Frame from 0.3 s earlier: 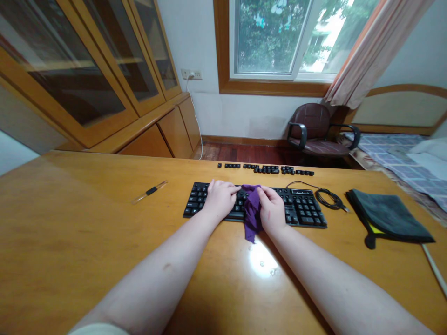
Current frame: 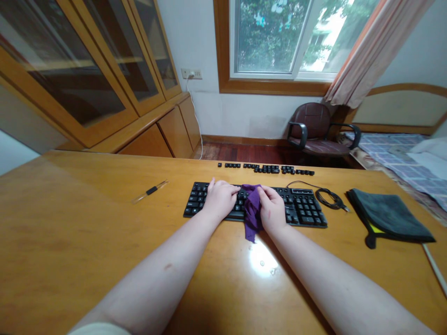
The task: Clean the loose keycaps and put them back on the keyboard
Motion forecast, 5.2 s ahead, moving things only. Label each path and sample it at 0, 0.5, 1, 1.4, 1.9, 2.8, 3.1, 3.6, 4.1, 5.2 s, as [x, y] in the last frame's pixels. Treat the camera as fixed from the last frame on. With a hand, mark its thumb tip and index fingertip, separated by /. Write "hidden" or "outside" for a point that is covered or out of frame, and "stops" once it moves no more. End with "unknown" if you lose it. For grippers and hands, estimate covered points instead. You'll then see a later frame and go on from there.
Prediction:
purple cloth: [252, 211] [252, 212] [252, 212] [252, 212] [252, 211] [252, 212] [252, 212] [250, 222] [252, 219] [250, 213]
black keycap: [256, 170] [256, 170] [256, 170] [256, 170] [256, 170] [256, 170] [256, 170] [257, 169] [257, 168] [248, 192]
left hand: [236, 193]/[242, 191] [236, 192]/[239, 190] [236, 192]/[239, 190] [236, 192]/[239, 192] [234, 189]/[235, 181] [237, 197]/[242, 194] [236, 198]/[240, 197] [240, 177]/[241, 175] [257, 173]/[257, 168] [243, 194]/[244, 187]
right hand: [258, 189]/[254, 189] [258, 189]/[254, 189] [258, 189]/[254, 189] [258, 189]/[253, 189] [258, 189]/[253, 189] [258, 189]/[253, 190] [257, 189]/[253, 190] [250, 204]/[250, 212] [252, 201]/[251, 209] [253, 190]/[245, 187]

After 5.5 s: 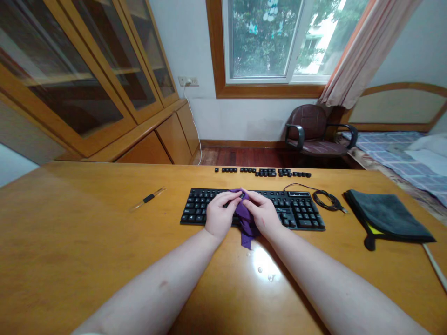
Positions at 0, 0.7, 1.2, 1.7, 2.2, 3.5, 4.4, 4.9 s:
right hand: [243, 202]/[240, 191] [244, 204]/[247, 195] [247, 202]/[248, 201] [248, 198]/[246, 198] [248, 196]/[246, 195] [244, 202]/[244, 194] [248, 197]/[246, 195] [252, 193]/[246, 190]

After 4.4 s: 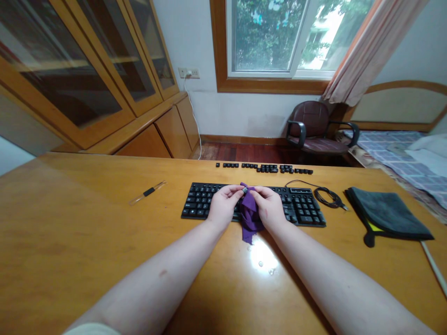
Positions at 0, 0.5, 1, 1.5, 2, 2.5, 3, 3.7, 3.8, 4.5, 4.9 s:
black keycap: [245, 190] [246, 191] [244, 193] [246, 191] [236, 185] [242, 192] [242, 191] [242, 192] hidden hidden hidden
left hand: [244, 192]/[243, 189] [244, 196]/[243, 188] [241, 197]/[242, 185] [243, 195]/[243, 186] [238, 188]/[236, 179] [243, 196]/[245, 190] [241, 194]/[245, 188] [241, 195]/[244, 193] [243, 196]/[245, 193] [241, 195]/[239, 186] [257, 173]/[256, 166]
right hand: [250, 192]/[248, 190] [254, 189]/[248, 185] [248, 193]/[245, 190] [252, 189]/[252, 189] [257, 186]/[257, 186] [259, 186]/[258, 186] [259, 186]/[259, 186] [258, 186]/[258, 186] [258, 187]/[259, 187] [252, 196]/[251, 195] [251, 198]/[249, 197]

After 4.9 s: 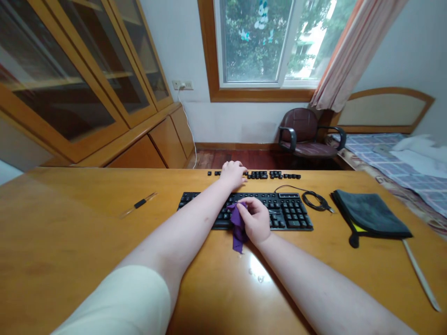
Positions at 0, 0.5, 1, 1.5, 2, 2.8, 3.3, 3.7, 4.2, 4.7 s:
black keycap: [249, 177] [249, 177] [249, 177] [230, 195] [228, 199] [234, 199] stops
left hand: [247, 180]/[247, 173] [247, 178]/[249, 178] [249, 182]/[249, 180] [226, 190]/[230, 189] [229, 195]/[232, 196] [235, 200]/[233, 198] [236, 200]/[235, 198] [239, 202]/[236, 196] [233, 198]/[236, 191] [235, 199]/[236, 191]
right hand: [239, 205]/[238, 204] [240, 203]/[239, 201] [240, 203]/[239, 201] [246, 198]/[243, 196] [233, 206]/[230, 194] [237, 203]/[234, 193] [238, 201]/[235, 197] [241, 198]/[237, 196] [240, 199]/[236, 192] [241, 199]/[235, 193]

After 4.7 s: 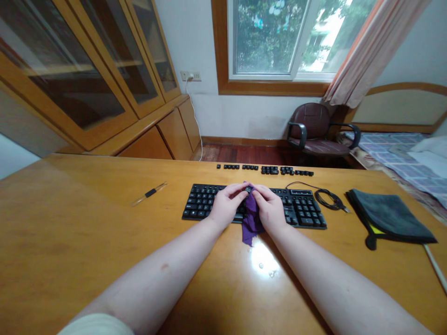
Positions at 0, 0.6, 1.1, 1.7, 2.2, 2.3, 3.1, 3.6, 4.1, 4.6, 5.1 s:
purple cloth: [251, 215] [250, 216] [250, 216] [253, 213] [250, 216] [251, 215] [243, 226] [241, 230] [247, 224] [250, 220] [251, 220]
black wired keyboard: [254, 206] [254, 206] [254, 206] [254, 206] [254, 206] [254, 206] [254, 206] [254, 206] [243, 207] stops
black keycap: [249, 190] [249, 192] [249, 192] [248, 189] [248, 194] [248, 194] [238, 184] [245, 194] [236, 191] stops
left hand: [247, 192]/[249, 184] [248, 194]/[247, 191] [249, 194]/[247, 190] [248, 193]/[247, 185] [246, 196]/[250, 192] [247, 197]/[250, 193] [239, 188]/[238, 178] [244, 198]/[247, 193] [239, 195]/[239, 189] [240, 196]/[240, 190] [241, 196]/[241, 192]
right hand: [253, 193]/[248, 186] [251, 195]/[248, 188] [252, 194]/[245, 187] [261, 189]/[252, 185] [249, 194]/[247, 191] [251, 192]/[247, 190] [239, 211]/[235, 214] [237, 220]/[232, 222] [245, 203]/[240, 204] [256, 193]/[252, 195] [256, 192]/[252, 193]

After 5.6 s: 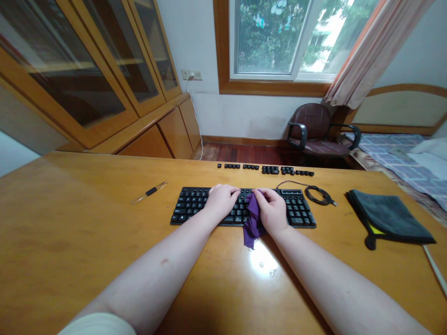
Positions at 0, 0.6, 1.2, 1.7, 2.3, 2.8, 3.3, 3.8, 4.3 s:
purple cloth: [251, 220] [251, 220] [252, 219] [251, 219] [251, 219] [257, 225] [258, 225] [242, 229] [243, 228]
left hand: [239, 192]/[241, 192] [241, 194]/[241, 193] [241, 196]/[242, 195] [240, 194]/[241, 185] [239, 194]/[242, 185] [251, 229]/[253, 190] [253, 226]/[252, 190] [253, 172]/[254, 169] [265, 174]/[265, 168]
right hand: [256, 192]/[252, 193] [255, 192]/[252, 193] [255, 193]/[251, 194] [254, 193]/[251, 194] [253, 193]/[250, 195] [256, 190]/[254, 194] [256, 190]/[253, 194] [241, 222]/[235, 223] [241, 221]/[235, 221]

